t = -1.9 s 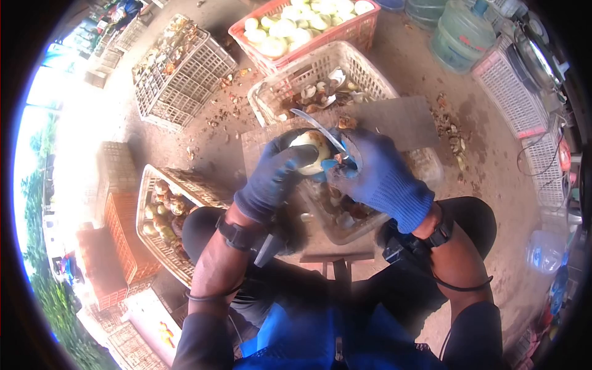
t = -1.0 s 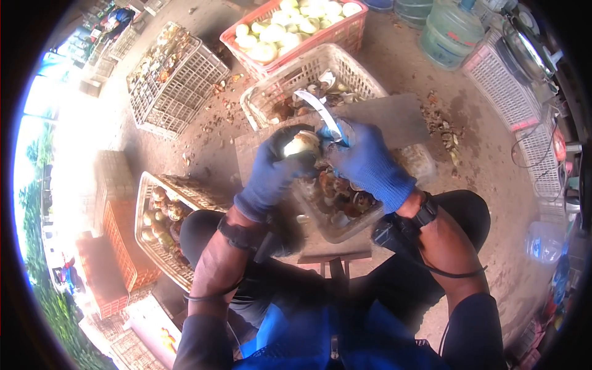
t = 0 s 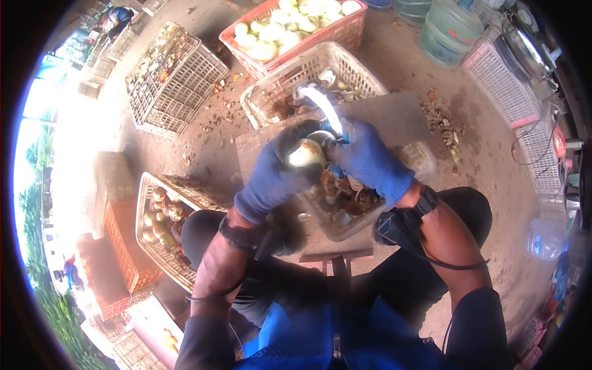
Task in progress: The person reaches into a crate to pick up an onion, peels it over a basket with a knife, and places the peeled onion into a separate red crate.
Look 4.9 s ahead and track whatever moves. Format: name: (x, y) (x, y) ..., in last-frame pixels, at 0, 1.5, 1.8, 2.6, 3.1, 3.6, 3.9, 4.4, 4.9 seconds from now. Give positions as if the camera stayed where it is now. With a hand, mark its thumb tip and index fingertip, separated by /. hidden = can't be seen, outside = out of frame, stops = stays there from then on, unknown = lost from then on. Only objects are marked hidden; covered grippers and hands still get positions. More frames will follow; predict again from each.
curved knife with blue handle: (327, 109) (334, 133) (337, 125) (341, 108) (330, 125) (334, 119) (337, 109) (334, 121) (324, 142)
small pale onion: (306, 156) (316, 166) (316, 169) (299, 145) (306, 151) (310, 157) (309, 153) (299, 151) (307, 165)
left hand: (318, 171)/(317, 125) (323, 184)/(329, 135) (320, 188)/(327, 138) (294, 145)/(300, 123) (301, 146)/(315, 131) (308, 154)/(322, 133) (313, 144)/(316, 129) (308, 154)/(311, 132) (326, 187)/(322, 147)
right hand: (324, 148)/(323, 134) (339, 169)/(337, 149) (338, 162)/(338, 146) (335, 144)/(334, 136) (333, 164)/(329, 142) (331, 157)/(332, 144) (332, 146)/(331, 139) (330, 160)/(338, 143) (333, 177)/(331, 154)

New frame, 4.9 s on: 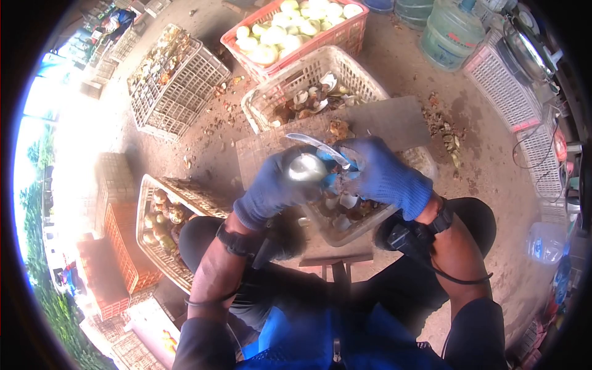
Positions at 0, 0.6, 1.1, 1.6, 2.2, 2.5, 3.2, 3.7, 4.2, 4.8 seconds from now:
curved knife with blue handle: (324, 148) (344, 121) (338, 161) (341, 159) (305, 160) (300, 165) (300, 155) (275, 162) (267, 159) (266, 135)
small pale onion: (306, 171) (283, 157) (269, 95) (285, 14) hidden hidden hidden hidden hidden hidden
large yellow-green onion with brown skin: hidden hidden hidden hidden hidden (165, 244) (165, 244) (166, 242) (155, 243) (154, 187)
left hand: (325, 193)/(322, 153) (291, 158)/(299, 127) (280, 91)/(278, 82) (285, 21)/(285, 15) (154, 214)/(160, 201) (188, 279)/(194, 275) (175, 244)/(180, 247) (167, 238)/(166, 245) (148, 241)/(153, 234) (124, 184)/(155, 158)
right hand: (333, 183)/(331, 160) (348, 152)/(354, 144) (348, 182)/(361, 167) (345, 165)/(356, 152) (322, 178)/(322, 165) (314, 181)/(312, 167) (313, 170)/(312, 161) (285, 174)/(286, 166) (282, 172)/(280, 165) (294, 165)/(276, 155)

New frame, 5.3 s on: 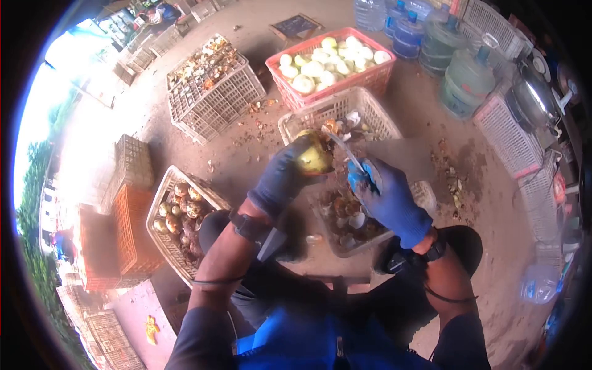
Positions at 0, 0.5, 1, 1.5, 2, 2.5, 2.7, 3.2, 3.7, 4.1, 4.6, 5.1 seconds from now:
curved knife with blue handle: (350, 154) (348, 163) (342, 176) (328, 178) (325, 179) (322, 178) (323, 179) (325, 179) (334, 180) (342, 182) (348, 164) (356, 142)
large yellow-green onion with brown skin: (313, 154) (319, 172) (319, 178) (317, 176) (316, 174) (315, 173) (315, 174) (316, 173) (314, 174) (305, 158) (322, 155) (307, 151)
left hand: (304, 143)/(318, 138) (320, 166)/(305, 163) (329, 183)/(312, 158) (327, 191)/(308, 167) (327, 191)/(312, 171) (325, 190)/(309, 171) (325, 189)/(308, 171) (325, 181)/(311, 176) (328, 185)/(309, 171) (310, 159)/(313, 150) (331, 166)/(326, 138) (292, 148)/(317, 139)
right hand: (356, 181)/(359, 168) (351, 179)/(357, 177) (342, 191)/(350, 191) (333, 195)/(339, 189) (328, 198)/(335, 186) (334, 195)/(334, 188) (333, 195)/(333, 189) (330, 193)/(331, 191) (335, 199)/(334, 198) (346, 197)/(346, 199) (342, 167)/(337, 176) (342, 170)/(344, 161)

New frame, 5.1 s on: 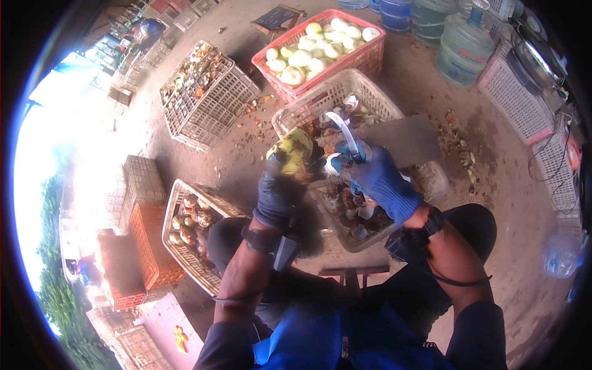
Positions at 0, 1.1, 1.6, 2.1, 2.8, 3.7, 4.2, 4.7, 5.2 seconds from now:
curved knife with blue handle: (347, 132) (333, 121) (323, 155) (326, 165) (338, 196) (326, 187) (312, 182) (309, 182) (305, 181)
large yellow-green onion with brown skin: (293, 152) (290, 155) (266, 158) (272, 172) (301, 190) (297, 176) (282, 163) (265, 161) (275, 185)
left hand: (275, 152)/(304, 136) (289, 151)/(304, 139) (229, 148)/(279, 135) (241, 154)/(290, 150) (299, 196)/(316, 190) (274, 158)/(313, 165) (256, 159)/(296, 142) (256, 179)/(268, 137) (248, 162)/(294, 154)
right hand: (336, 166)/(338, 155) (340, 162)/(331, 145) (346, 187)/(335, 175) (354, 195)/(347, 176) (355, 214)/(350, 203) (335, 202)/(328, 205) (316, 190)/(310, 222) (308, 184)/(303, 222) (315, 191)/(316, 212)

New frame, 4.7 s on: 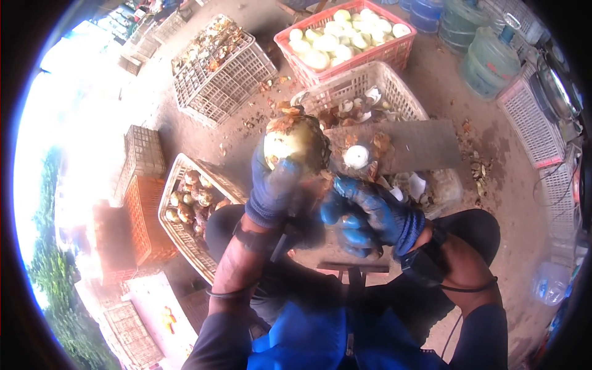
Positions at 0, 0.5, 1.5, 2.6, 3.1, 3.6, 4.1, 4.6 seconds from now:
curved knife with blue handle: (340, 174) (338, 173) hidden (374, 128) (356, 154) (394, 150) (377, 157) (346, 146)
large yellow-green onion with brown skin: (295, 144) (301, 172) (299, 148) (337, 157) (323, 145) (323, 153) (326, 158) (321, 156)
left hand: (288, 165)/(299, 118) (277, 144)/(323, 141) (321, 154)/(284, 113) (352, 184)/(323, 127) (326, 138)/(326, 132) (304, 137)/(334, 132) (329, 150)/(332, 147) (332, 167)/(324, 138)
right hand: (342, 177)/(330, 218) (349, 185)/(343, 208) (339, 176)/(326, 218) (363, 170)/(360, 159) (349, 207)/(345, 188) (392, 173)/(400, 168) (384, 176)/(389, 173) (342, 170)/(344, 159)

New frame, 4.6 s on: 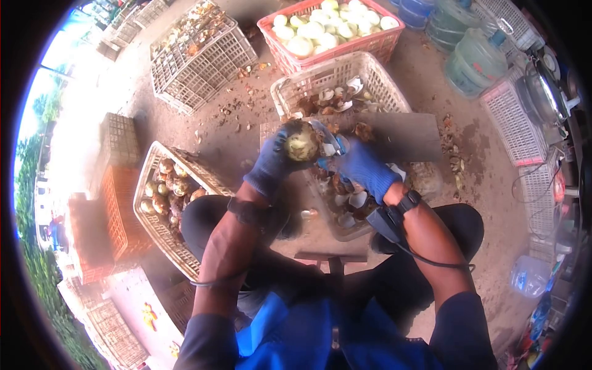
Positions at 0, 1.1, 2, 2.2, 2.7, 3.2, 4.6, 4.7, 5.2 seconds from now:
curved knife with blue handle: (327, 135) (341, 139) (340, 120) (346, 120) (345, 130) (320, 146) (377, 152) (379, 153) (382, 146)
large yellow-green onion with brown skin: (302, 144) (283, 127) (303, 136) (294, 131) (265, 118) (247, 112) (334, 146) (333, 142) (325, 139)
white onion end slice: (327, 148) (327, 148) (327, 148) (327, 148) (327, 148) (330, 160) hidden hidden hidden
left hand: (312, 156)/(305, 126) (256, 110)/(288, 112) (276, 119)/(304, 116) (261, 114)/(297, 112) (225, 110)/(267, 101) (208, 109)/(245, 94) (347, 160)/(324, 139) (346, 157)/(323, 134) (337, 148)/(317, 132)
right hand: (323, 160)/(325, 148) (340, 164)/(334, 141) (334, 145)/(330, 152) (336, 145)/(333, 150) (344, 148)/(346, 146) (338, 157)/(341, 150) (376, 170)/(384, 168) (379, 171)/(387, 167) (388, 165)/(395, 153)

